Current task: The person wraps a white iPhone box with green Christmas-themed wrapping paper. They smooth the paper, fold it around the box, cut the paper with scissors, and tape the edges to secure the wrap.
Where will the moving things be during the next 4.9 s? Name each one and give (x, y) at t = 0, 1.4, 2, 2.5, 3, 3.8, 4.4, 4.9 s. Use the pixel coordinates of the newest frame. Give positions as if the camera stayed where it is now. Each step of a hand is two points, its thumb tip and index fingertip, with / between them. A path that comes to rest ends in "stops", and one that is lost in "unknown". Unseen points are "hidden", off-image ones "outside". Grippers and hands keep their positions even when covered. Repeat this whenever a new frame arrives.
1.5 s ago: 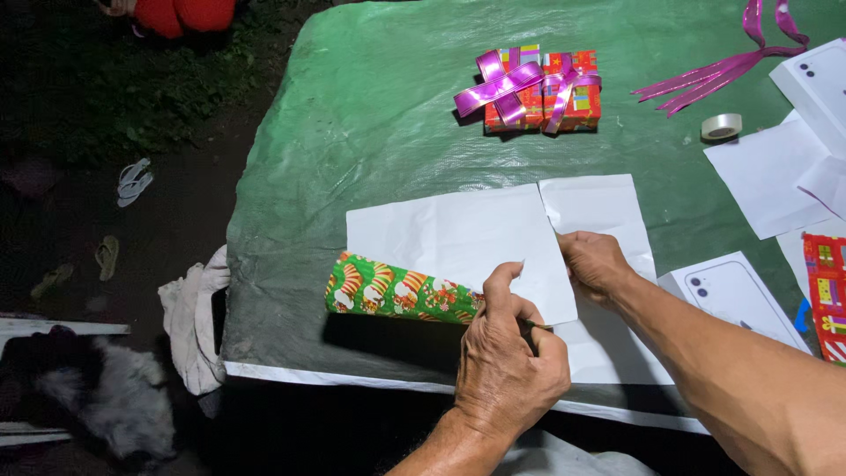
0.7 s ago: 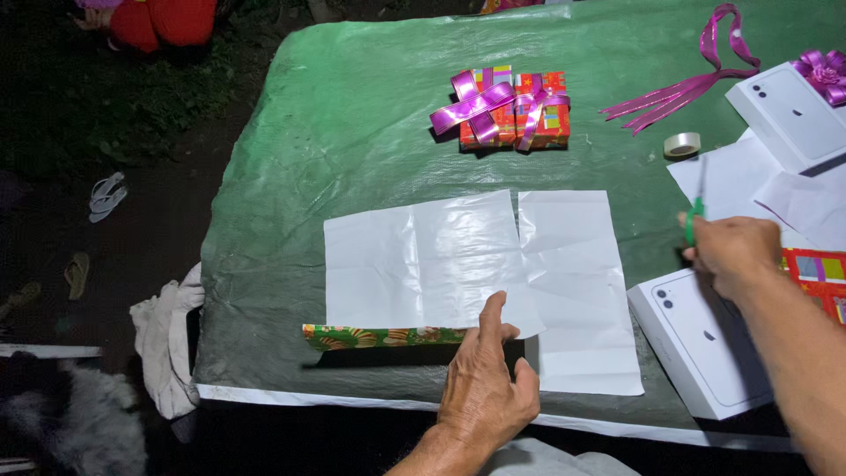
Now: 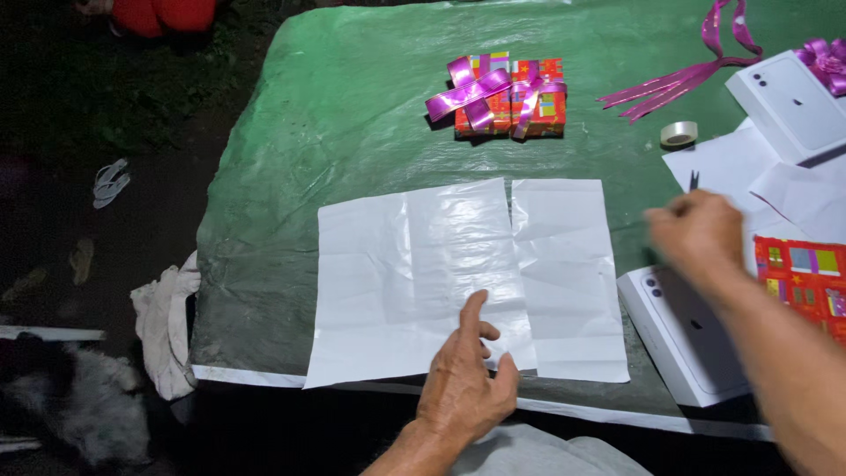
green Christmas wrapping paper sheet with white back: (420, 284) (417, 286) (427, 279) (444, 278) (484, 245) (487, 243) (482, 244) (475, 241)
white-backed offcut strip of wrapping paper: (568, 280) (772, 199) (770, 180) stops
green-handled scissors: (693, 192) (705, 250) stops
white iPhone box: (690, 331) (690, 331) (690, 331) (690, 331) (690, 331) (714, 311) (494, 251) (496, 253)
left hand: (507, 365)/(477, 294) (449, 296)/(420, 243) (391, 287)/(335, 249) (379, 278)/(319, 258) (401, 242)/(354, 218) (400, 294)/(347, 263) (401, 313)/(352, 283) (421, 275)/(374, 223)
right hand: (654, 216)/(671, 218) (845, 211)/(841, 218) (567, 262)/(601, 260) (534, 299)/(551, 290) (602, 257)/(605, 256) (669, 327)/(773, 276) (517, 285)/(477, 214) (534, 298)/(582, 262)

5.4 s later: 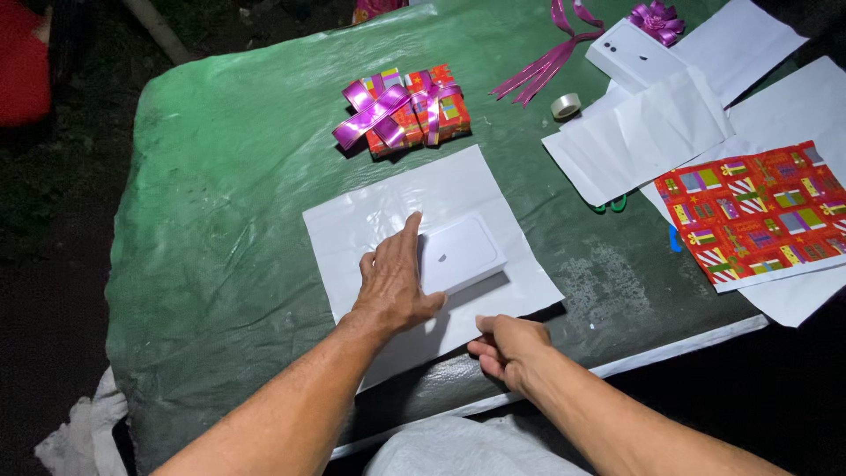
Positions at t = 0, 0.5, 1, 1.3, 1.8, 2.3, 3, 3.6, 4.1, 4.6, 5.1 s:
green Christmas wrapping paper sheet with white back: (426, 258) (423, 262) (418, 242) (416, 239) (412, 238) (414, 239) (415, 243) (418, 251) (419, 250) (410, 247) (419, 245)
white iPhone box: (447, 259) (442, 254) (438, 255) (434, 255) (433, 257) (431, 251) (442, 226) stops
left hand: (439, 304)/(413, 213) (437, 300)/(410, 212) (460, 290)/(405, 215) (439, 327)/(429, 251) (427, 312)/(425, 249) (423, 310)/(416, 247) (415, 302)/(394, 237) (379, 302)/(359, 246) (343, 312)/(316, 268) (462, 310)/(445, 215) (449, 306)/(442, 213)
right hand: (480, 318)/(480, 326) (486, 320)/(483, 322) (481, 292)/(474, 301) (489, 280)/(486, 292) (483, 281)/(438, 196) (466, 274)/(462, 206) (496, 268)/(504, 263) (495, 262)/(508, 263) (493, 254)/(507, 258) (489, 253)/(505, 257) (522, 201)/(524, 233)

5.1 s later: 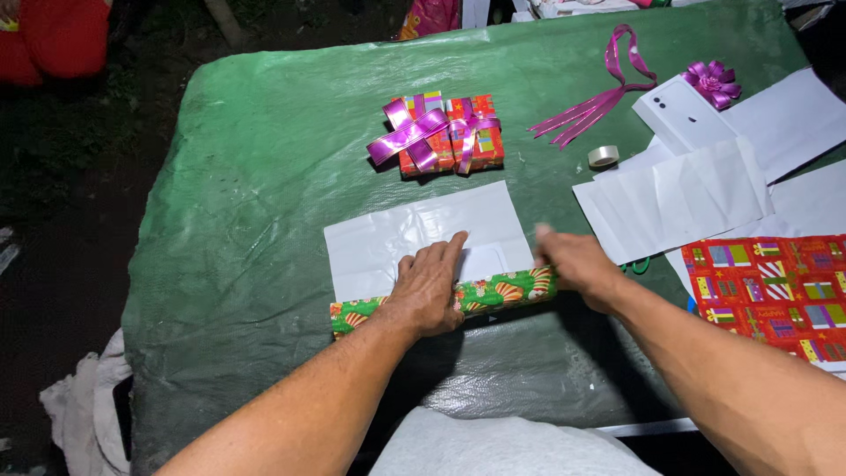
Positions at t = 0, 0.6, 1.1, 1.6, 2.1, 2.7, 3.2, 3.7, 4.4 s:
left hand: (453, 323)/(461, 231) (451, 319)/(459, 233) (464, 315)/(462, 235) (453, 302)/(453, 237) (456, 306)/(451, 241) (461, 308)/(455, 246) (460, 298)/(454, 246) (458, 294)/(450, 235) (465, 337)/(453, 241)
right hand: (542, 231)/(538, 262) (544, 272)/(551, 289) (555, 286)/(550, 291) (553, 288)/(545, 281) (551, 292)/(551, 294) (558, 296)/(554, 301) (561, 260)/(562, 288) (513, 288)/(524, 250) (498, 273)/(518, 277)

